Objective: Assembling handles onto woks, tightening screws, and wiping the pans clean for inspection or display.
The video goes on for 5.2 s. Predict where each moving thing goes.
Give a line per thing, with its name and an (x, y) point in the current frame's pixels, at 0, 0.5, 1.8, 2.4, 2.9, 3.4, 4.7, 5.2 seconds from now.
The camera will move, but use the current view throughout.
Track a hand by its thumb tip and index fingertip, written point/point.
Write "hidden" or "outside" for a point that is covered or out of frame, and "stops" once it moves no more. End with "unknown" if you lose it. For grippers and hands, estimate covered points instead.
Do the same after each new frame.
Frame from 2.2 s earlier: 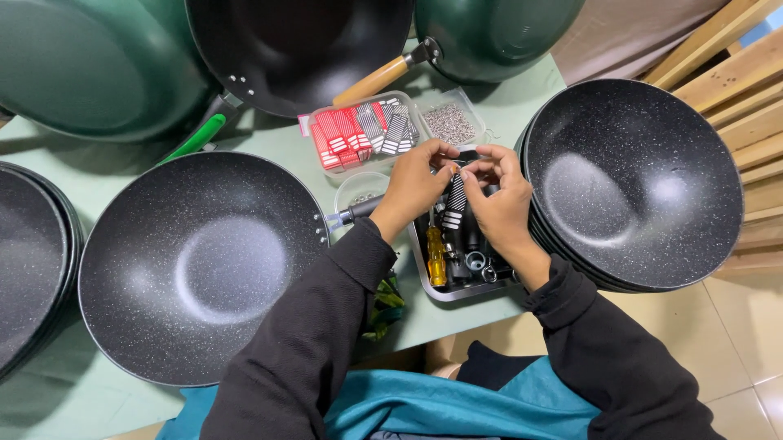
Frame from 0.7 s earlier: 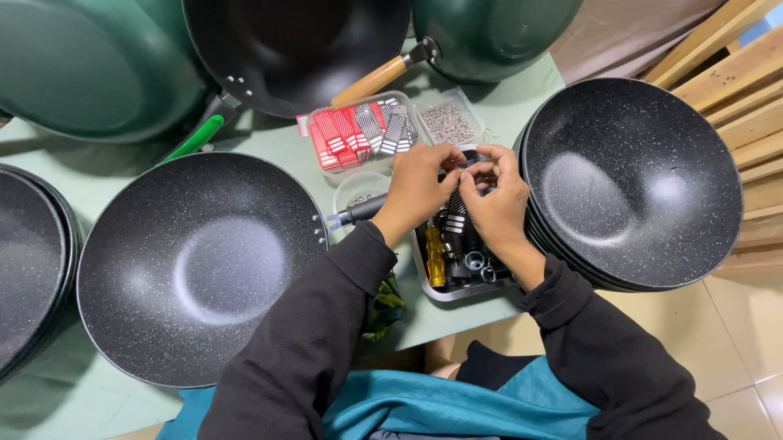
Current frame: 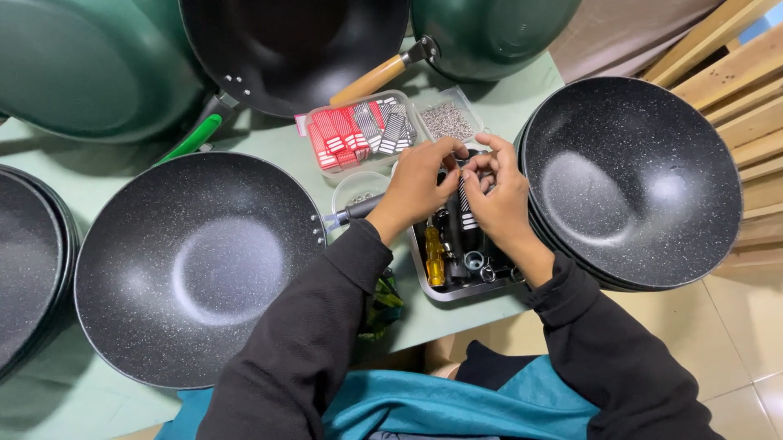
black speckled wok with a black and green handle: (202, 269) (203, 269) (207, 265) (196, 280) (169, 286) (176, 281) (219, 280) (224, 277)
green and yellow patterned cloth: (382, 307) (382, 307) (382, 307) (382, 307) (342, 314) (333, 301) (263, 264) (177, 261)
left hand: (457, 176)/(464, 157) (453, 177)/(462, 160) (452, 163)/(449, 154) (321, 299)/(318, 280) (268, 304)/(266, 285) (181, 283)/(176, 268) (122, 296)/(96, 262) (90, 299)/(77, 265)
right hand: (466, 174)/(480, 138) (468, 175)/(476, 140) (474, 195)/(472, 173) (419, 184)/(412, 163) (345, 322)/(344, 282) (359, 291)/(355, 279) (283, 285)/(277, 247) (195, 287)/(188, 252)

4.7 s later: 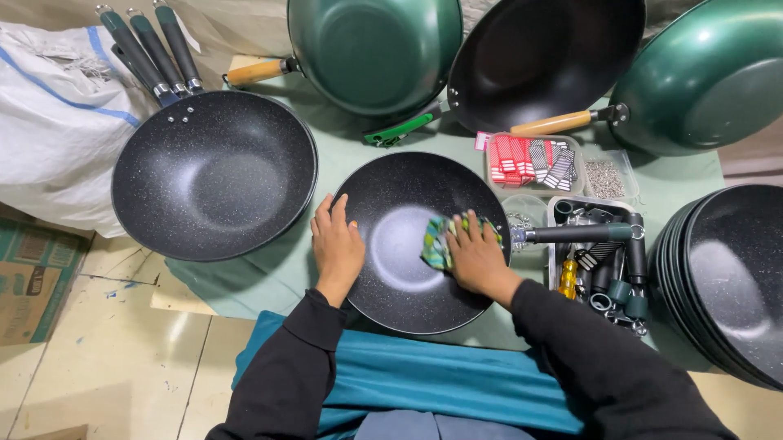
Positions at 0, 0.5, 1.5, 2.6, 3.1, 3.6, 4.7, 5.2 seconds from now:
green and yellow patterned cloth: (450, 242) (389, 216) (450, 204) (419, 287) (413, 195) (360, 241) (394, 196) (369, 278)
left hand: (352, 227)/(345, 196) (327, 221)/(328, 194) (327, 216)/(331, 198) stops
right hand: (448, 264)/(450, 232) (382, 240)/(381, 211) (453, 208)/(450, 200) (443, 302)/(422, 294) (424, 218)/(407, 201) (372, 288)/(338, 253) (370, 238)/(373, 209) (365, 305)/(356, 278)

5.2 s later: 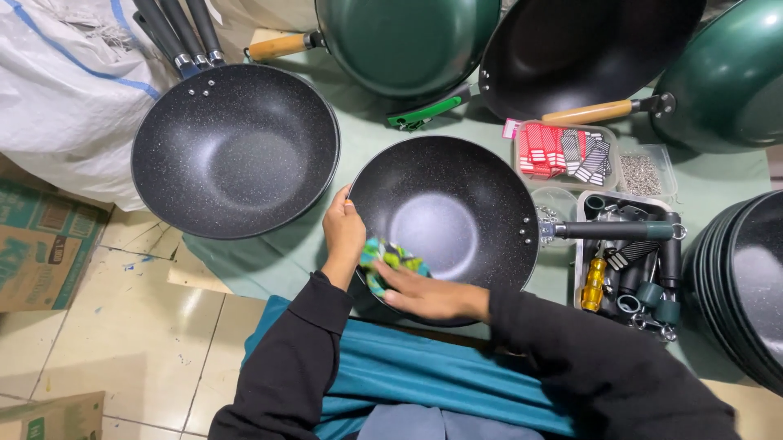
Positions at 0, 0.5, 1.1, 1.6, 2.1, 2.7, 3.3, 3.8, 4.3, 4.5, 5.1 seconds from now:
green and yellow patterned cloth: (389, 266) (484, 247) (397, 189) (423, 293) (502, 189) (385, 170) (425, 293) (514, 188) (392, 171) (374, 211) (485, 277)
left hand: (346, 201)/(353, 183) (347, 201)/(354, 184) (346, 200)/(352, 184) (348, 201)/(354, 186) (346, 200)/(352, 184) (319, 183)/(348, 183) (354, 197)/(354, 187) (350, 201)/(355, 187) (338, 186)/(352, 190) (332, 184)/(352, 189) (350, 201)/(353, 188)
right hand: (384, 294)/(374, 264) (458, 279)/(461, 259) (373, 222)/(377, 197) (421, 306)/(400, 290) (496, 213)/(480, 195) (365, 194)/(355, 171) (419, 325)/(404, 302) (485, 224)/(486, 191) (359, 199)/(365, 159) (354, 239)/(343, 198) (454, 306)/(453, 292)

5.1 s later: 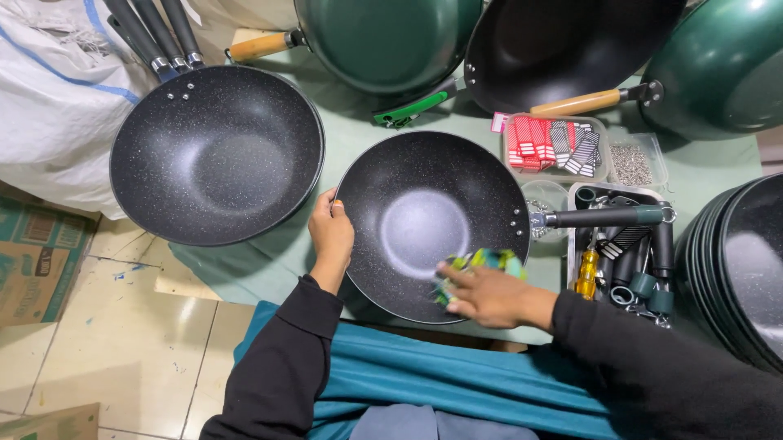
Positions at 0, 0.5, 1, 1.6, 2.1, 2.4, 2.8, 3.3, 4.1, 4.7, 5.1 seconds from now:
green and yellow patterned cloth: (476, 274) (499, 159) (372, 171) (441, 290) (508, 214) (508, 254) (515, 205) (521, 240) (528, 227) (516, 257) (528, 211)
left hand: (337, 202)/(339, 188) (335, 203)/(339, 189) (317, 187)/(342, 188) (341, 203)/(342, 189) (341, 203)/(343, 188) (338, 201)/(342, 187) (338, 201)/(341, 187) (337, 203)/(341, 189) (337, 208)/(342, 179) (335, 211)/(341, 177) (335, 217)/(337, 177)
right hand: (445, 305)/(444, 291) (478, 182)/(460, 159) (345, 195)/(341, 159) (423, 307)/(404, 299) (490, 233)/(474, 216) (489, 269)/(475, 254) (494, 221)/(483, 199) (495, 252)/(487, 237) (501, 240)/(490, 228) (493, 268)/(487, 263) (506, 223)/(499, 207)

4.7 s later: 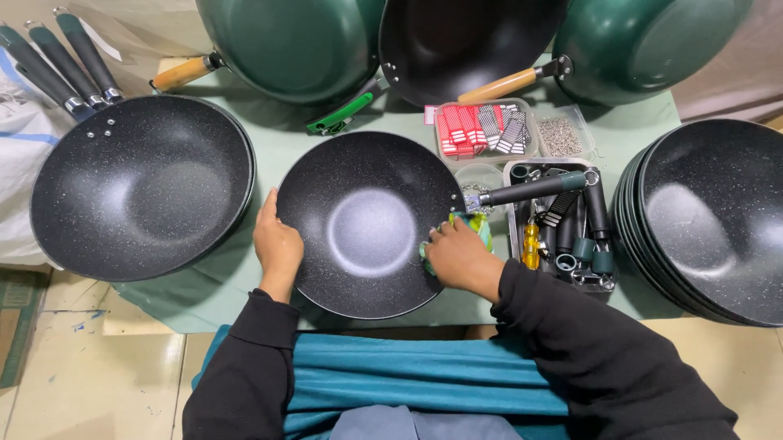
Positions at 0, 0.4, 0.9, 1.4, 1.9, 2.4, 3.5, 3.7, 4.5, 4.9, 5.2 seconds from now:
green and yellow patterned cloth: (460, 237) (460, 191) (466, 218) (464, 233) (488, 187) (507, 204) (551, 183) (505, 201) (537, 195) (535, 196) (560, 182)
left hand: (276, 221)/(276, 187) (276, 227)/(272, 187) (279, 233)/(272, 190) (280, 230)/(274, 188) (279, 228)/(274, 188) (281, 227)/(277, 186) (282, 229)/(276, 187) (280, 226)/(277, 192) (283, 226)/(278, 202) stops
right hand: (439, 252)/(434, 248) (440, 206)/(433, 192) (443, 229)/(439, 225) (449, 242)/(442, 239) (477, 191)/(477, 184) (481, 209)/(489, 215) (551, 189)/(539, 175) (493, 205)/(483, 188) (514, 193)/(521, 178) (516, 189)/(525, 180) (570, 177)/(564, 169)

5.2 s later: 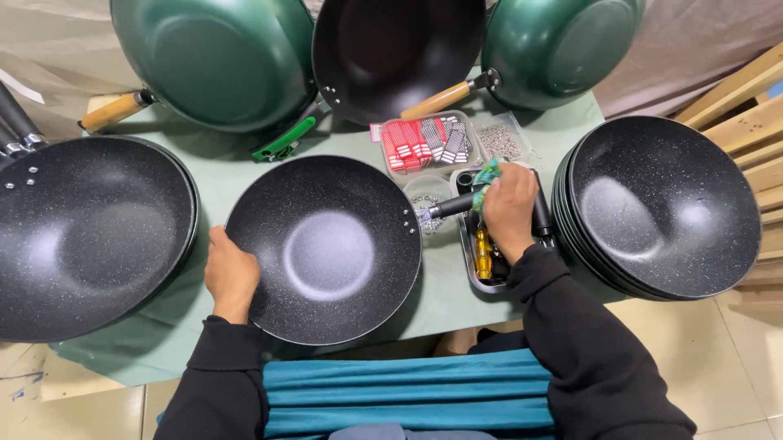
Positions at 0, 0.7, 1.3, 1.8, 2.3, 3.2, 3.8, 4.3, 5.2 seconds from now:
green and yellow patterned cloth: (492, 183) (501, 182) (516, 179) (515, 179) (515, 181) (515, 180) (480, 183) (479, 177) (441, 208)
right hand: (500, 178)/(494, 172) (498, 172)/(506, 166) (528, 159)/(529, 155) (531, 156)/(527, 159) (523, 159)/(524, 162) (526, 156)/(526, 159) (458, 182)/(463, 172) (480, 174)/(481, 158) (430, 212)/(420, 207)

